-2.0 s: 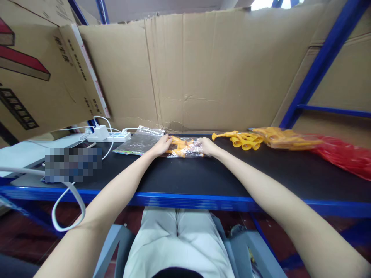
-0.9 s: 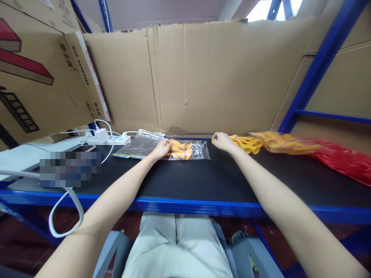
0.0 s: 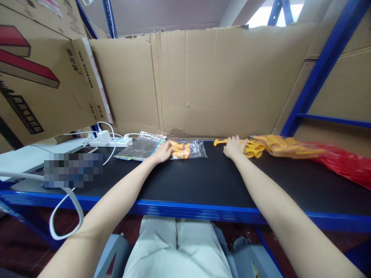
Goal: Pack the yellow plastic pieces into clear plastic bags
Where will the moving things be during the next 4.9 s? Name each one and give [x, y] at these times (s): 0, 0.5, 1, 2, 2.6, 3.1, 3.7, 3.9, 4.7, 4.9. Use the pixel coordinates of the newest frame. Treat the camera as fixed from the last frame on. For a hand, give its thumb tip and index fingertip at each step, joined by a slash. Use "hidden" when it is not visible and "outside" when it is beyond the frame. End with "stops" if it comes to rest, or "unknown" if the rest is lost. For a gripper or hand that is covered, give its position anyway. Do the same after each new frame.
yellow plastic horn piece: [224, 142] [219, 137] [205, 154] [199, 152] [194, 155] hidden hidden hidden hidden hidden
left hand: [172, 148]/[173, 147] [172, 148]/[173, 147] [172, 148]/[173, 147] [173, 146]/[173, 148] [176, 144]/[179, 142] [179, 143]/[183, 145] [177, 142]/[180, 139] [177, 147]/[180, 141] [173, 145]/[175, 146] [173, 145]/[173, 146]
right hand: [226, 145]/[228, 139] [221, 137]/[223, 139] [211, 149]/[202, 146] [202, 152]/[202, 151] [197, 156]/[197, 156] unknown

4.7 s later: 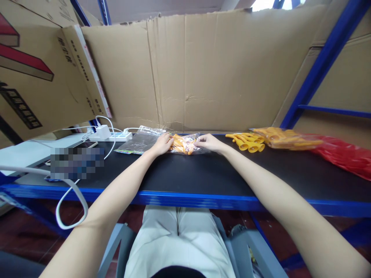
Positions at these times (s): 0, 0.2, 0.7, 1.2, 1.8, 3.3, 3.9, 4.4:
clear plastic bag with colorful header: [185, 144] [184, 144] [186, 146] [186, 146] [186, 146] [187, 160] stops
right hand: [193, 144]/[198, 147] [198, 141]/[202, 144] [207, 139]/[214, 145] [205, 143]/[206, 146] [206, 141]/[205, 140] [200, 140]/[196, 140] [199, 144]/[196, 141] [201, 145]/[199, 143]

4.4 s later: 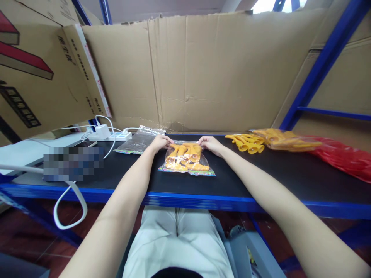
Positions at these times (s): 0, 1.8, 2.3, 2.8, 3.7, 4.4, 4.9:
clear plastic bag with colorful header: [186, 158] hidden hidden [284, 132] stops
clear plastic bag with colorful header: [140, 141] [140, 141] [140, 141] [139, 142] [175, 140] [172, 141] [171, 141]
yellow plastic horn piece: hidden hidden hidden hidden [216, 142] [207, 141] [199, 146]
left hand: [170, 144]/[173, 143] [174, 132]/[179, 129] [174, 132]/[178, 130] [167, 140]/[167, 132] [164, 148]/[175, 148] [168, 143]/[169, 145] [168, 142]/[169, 143]

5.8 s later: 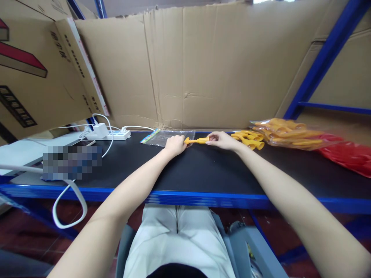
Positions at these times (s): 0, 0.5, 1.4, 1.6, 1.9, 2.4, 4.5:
clear plastic bag with colorful header: [168, 138] [174, 139] [182, 141] [183, 140] [186, 140] [187, 141] [175, 141]
yellow plastic horn piece: [198, 141] [193, 141] [185, 143] [181, 142] [177, 141] [176, 143] [169, 144]

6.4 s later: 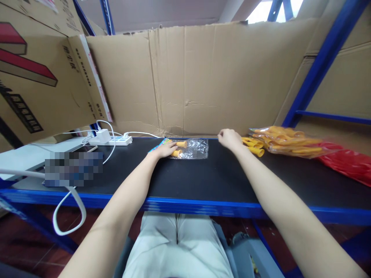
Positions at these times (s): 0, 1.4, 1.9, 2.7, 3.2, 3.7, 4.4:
yellow plastic horn piece: hidden [228, 153] [207, 148] [207, 143] [199, 147] [200, 146] [198, 150]
right hand: [220, 137]/[220, 138] [230, 150]/[226, 149] [212, 152]/[212, 151] [210, 148]/[211, 148] [204, 150]/[205, 151] [205, 150]/[206, 150] [200, 151]/[201, 151]

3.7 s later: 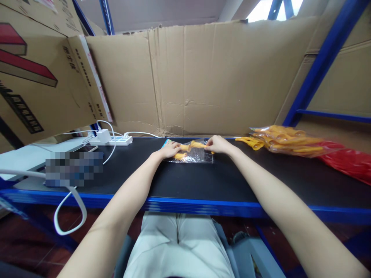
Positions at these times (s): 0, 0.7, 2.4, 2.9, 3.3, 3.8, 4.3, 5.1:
clear plastic bag with colorful header: [187, 152] [187, 153] [184, 150] [182, 148] [181, 147] [181, 147] [182, 147] [177, 146]
yellow plastic horn piece: [180, 156] [181, 156] [180, 154] [175, 152] [174, 152] [174, 152] [174, 152] [170, 151]
yellow plastic horn piece: [201, 146] [198, 149] [184, 147] [180, 145] [179, 144] [179, 144] [180, 144] [176, 144]
yellow plastic horn piece: [250, 143] [250, 143] [250, 143] [250, 143] [244, 140] [241, 141] [232, 144] [214, 151]
left hand: [181, 147]/[182, 147] [183, 148]/[182, 144] [178, 147]/[176, 146] [174, 147]/[172, 146] [173, 146]/[171, 146] [172, 146]/[171, 146] [173, 146]/[171, 146] [170, 146]/[167, 144]

